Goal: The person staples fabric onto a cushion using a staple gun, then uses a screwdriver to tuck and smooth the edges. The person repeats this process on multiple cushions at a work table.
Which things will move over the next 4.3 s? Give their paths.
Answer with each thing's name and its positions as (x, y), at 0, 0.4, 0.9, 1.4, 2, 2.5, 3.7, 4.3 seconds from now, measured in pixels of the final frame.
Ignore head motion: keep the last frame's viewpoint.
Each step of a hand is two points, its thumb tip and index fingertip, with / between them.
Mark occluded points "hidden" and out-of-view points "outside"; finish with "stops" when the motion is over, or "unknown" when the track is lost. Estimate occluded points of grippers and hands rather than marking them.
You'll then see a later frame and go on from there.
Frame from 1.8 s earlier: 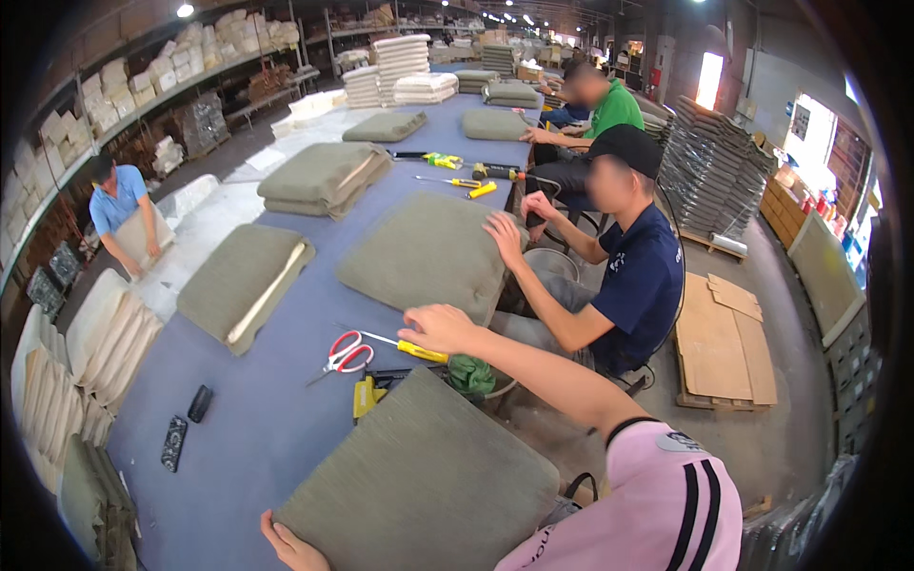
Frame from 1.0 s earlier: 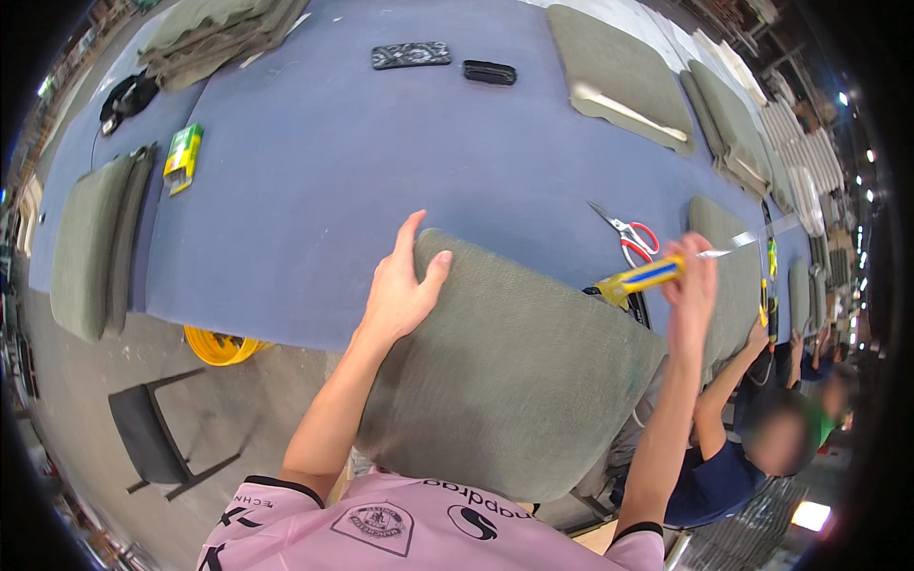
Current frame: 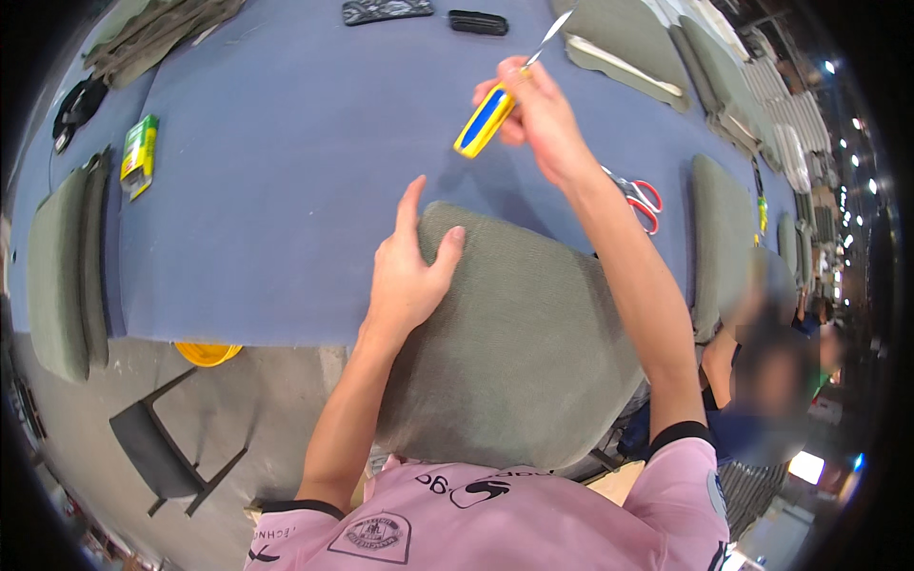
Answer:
yellow and blue screwdriver: (511, 86) (692, 197) (728, 253) (729, 269) (712, 287) (717, 263) (713, 207) (665, 226)
olive green cushion: (507, 343) (538, 360) (534, 355) (553, 357) (574, 360) (585, 345) (585, 333) (589, 333)
left hand: (454, 234)/(424, 186) (454, 236)/(457, 201) (466, 213)/(444, 220) (520, 223)/(519, 201) (643, 306)/(624, 268) (647, 306)/(630, 277) stops
right hand: (505, 58)/(496, 71) (695, 179)/(680, 183) (727, 239)/(720, 239) (733, 260)/(726, 257) (716, 281)/(712, 278) (721, 254)/(716, 249) (717, 192)/(698, 201) (676, 218)/(664, 220)

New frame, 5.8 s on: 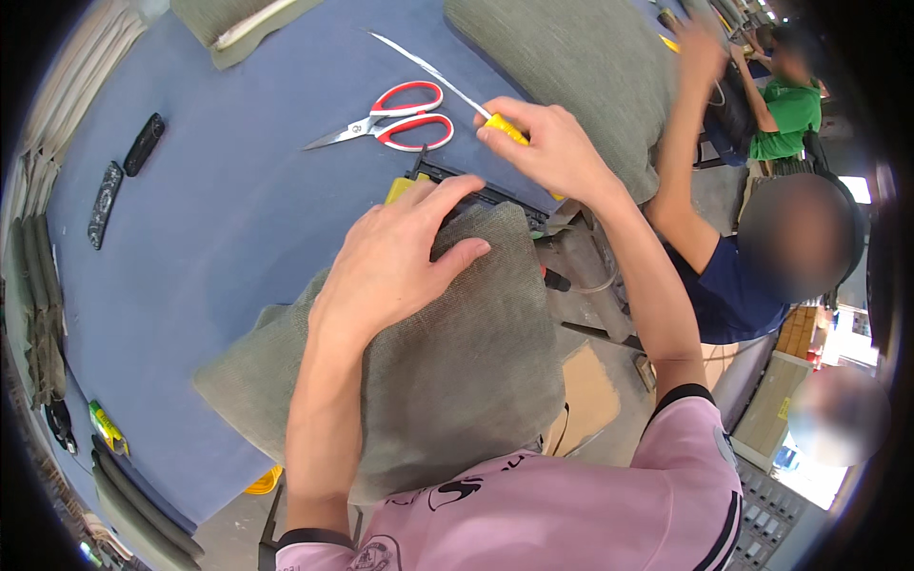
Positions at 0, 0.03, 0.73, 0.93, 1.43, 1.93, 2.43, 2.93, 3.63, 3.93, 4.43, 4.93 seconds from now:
yellow and blue screwdriver: (498, 124) (501, 118) (466, 108) (466, 108) (466, 108) (466, 108) (466, 108) (462, 103) (512, 96) (523, 52) (520, 59) (499, 88)
olive green cushion: (407, 364) (406, 362) (404, 346) (393, 346) (400, 351) (397, 346) (388, 345) (390, 340) (396, 347) stops
left hand: (475, 240)/(469, 210) (474, 243)/(472, 211) (411, 301)/(401, 248) (243, 366)/(217, 336) (214, 350)/(214, 334) (213, 345)/(213, 334) (208, 352)/(208, 338) (324, 315)/(286, 281) (461, 282)/(426, 237) stops
right hand: (481, 137)/(483, 120) (483, 133)/(486, 114) (504, 213)/(501, 181) (489, 208)/(490, 182) (490, 216)/(495, 179) (506, 184)/(495, 181) (513, 194)/(502, 195) (452, 113)/(479, 102) (504, 81)/(494, 89) (513, 47)/(500, 51) (513, 54)/(496, 60) (493, 79)/(482, 90)

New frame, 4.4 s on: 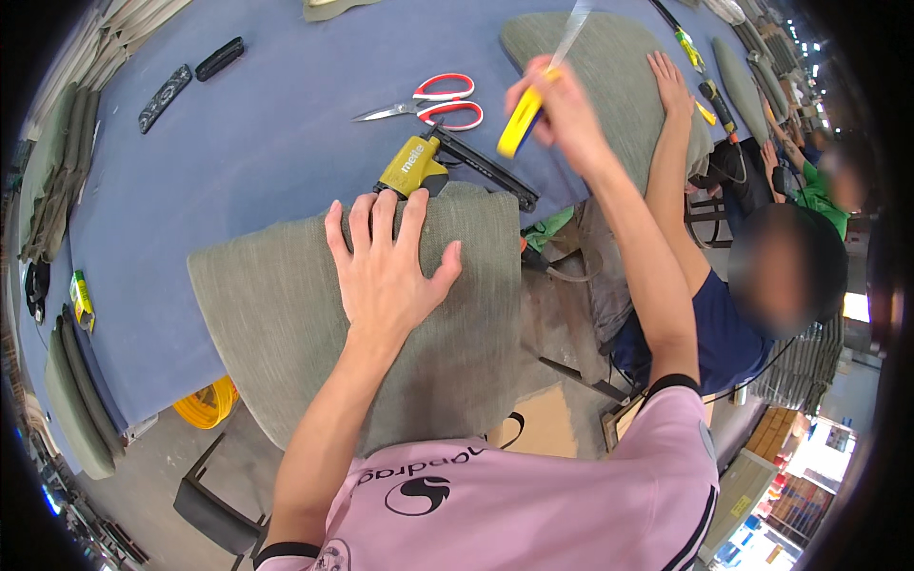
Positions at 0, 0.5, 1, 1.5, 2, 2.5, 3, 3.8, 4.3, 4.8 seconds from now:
yellow and blue screwdriver: (546, 80) (523, 101) (500, 118) (522, 120) (530, 103) (508, 111) stops
olive green cushion: (371, 317) (372, 318) (373, 319) (374, 315) (371, 311) (370, 295) (209, 323) (93, 403) (93, 403) hidden
right hand: (538, 72)/(525, 76) (518, 89)/(508, 99) (504, 87)/(495, 95) (539, 93)/(528, 101) (517, 107)/(529, 99) (330, 259)/(347, 188) (224, 406)/(198, 112) unknown

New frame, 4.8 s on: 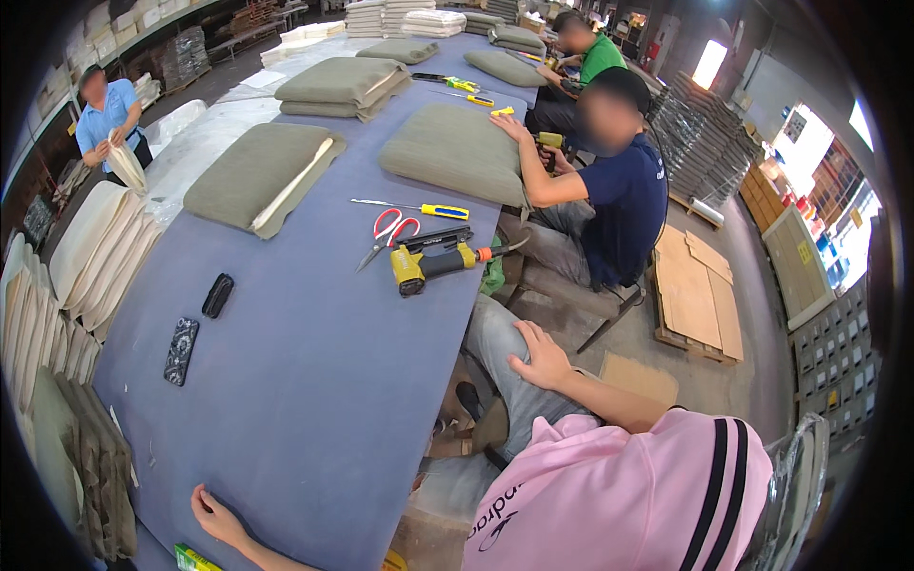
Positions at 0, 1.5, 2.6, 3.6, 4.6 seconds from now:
left hand: (200, 494)/(200, 488) (205, 491)/(201, 489) (200, 493)/(194, 495) (375, 271)/(358, 258) (374, 267)/(361, 253)
right hand: (512, 362)/(520, 326) (515, 362)/(521, 325) (513, 366)/(515, 328) (536, 346)/(533, 344) (538, 345)/(533, 344)

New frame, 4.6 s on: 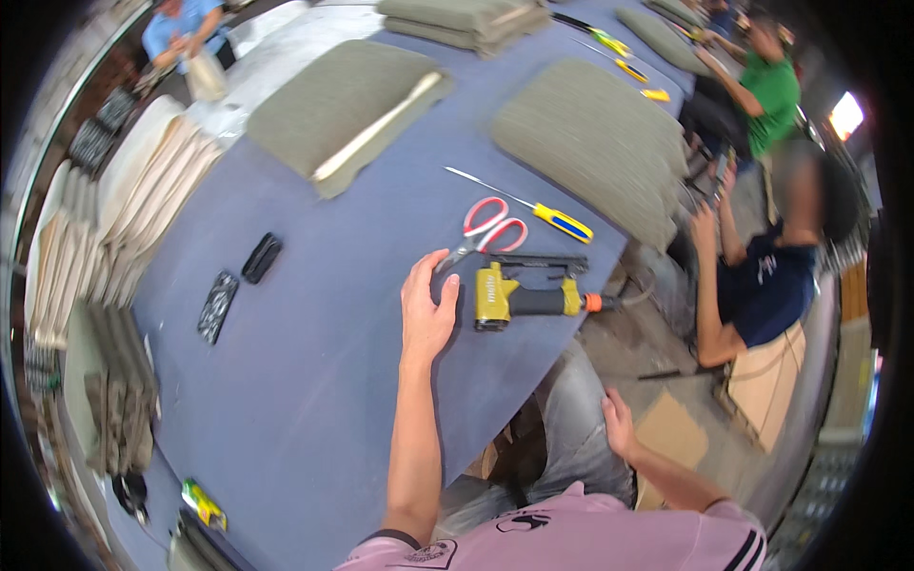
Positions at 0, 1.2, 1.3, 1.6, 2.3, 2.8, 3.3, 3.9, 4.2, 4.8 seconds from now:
yellow and blue screwdriver: (541, 211) (541, 211) (541, 211) (541, 211) (541, 211) (539, 185) (559, 480) (572, 491) (577, 507) (548, 477)
olive green cushion: (347, 110) (183, 100) (186, 131) (287, 558) (370, 455) (371, 433) (372, 444) stops
right hand: (602, 399)/(598, 389) (578, 397)/(581, 369) (583, 401)/(585, 370) (469, 556)/(452, 484) (563, 448)/(557, 422) (546, 188)/(550, 170) (592, 463)/(562, 451) (601, 459)/(596, 468) (606, 481)/(599, 495) (555, 474)/(555, 476)

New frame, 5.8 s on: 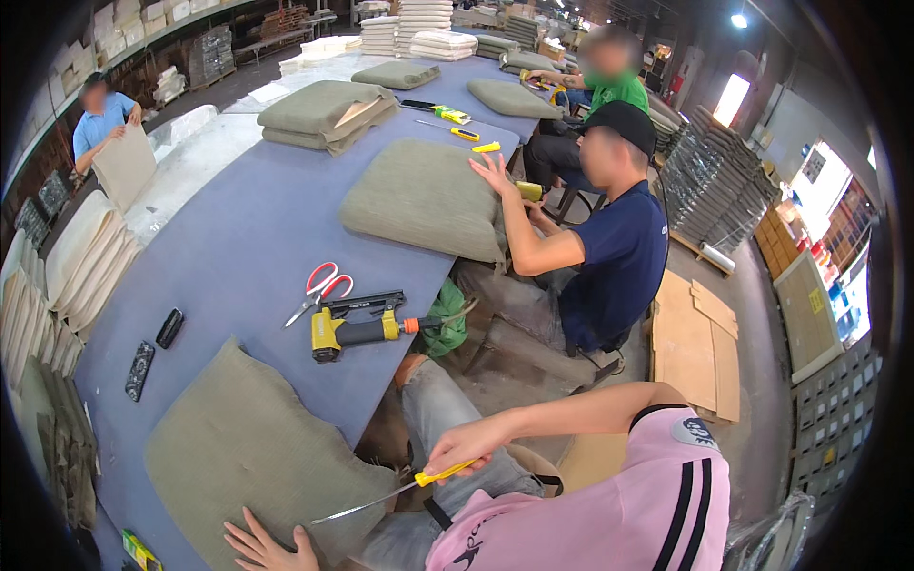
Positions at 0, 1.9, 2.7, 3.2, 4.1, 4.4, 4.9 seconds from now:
yellow and blue screwdriver: (424, 478) hidden hidden (414, 411) (431, 479) (422, 476) (400, 468)
left hand: (303, 523)/(245, 510) (309, 530)/(285, 519) (304, 543)/(301, 527) (302, 534)/(306, 521) (299, 513)/(244, 458) (298, 511)/(245, 458) unknown
right hand: (425, 475)/(448, 485) (490, 122)/(486, 116) (459, 4)/(466, 2) (420, 414)/(416, 417) (453, 476)/(440, 469) (454, 458)/(445, 456) (427, 439)/(432, 446)

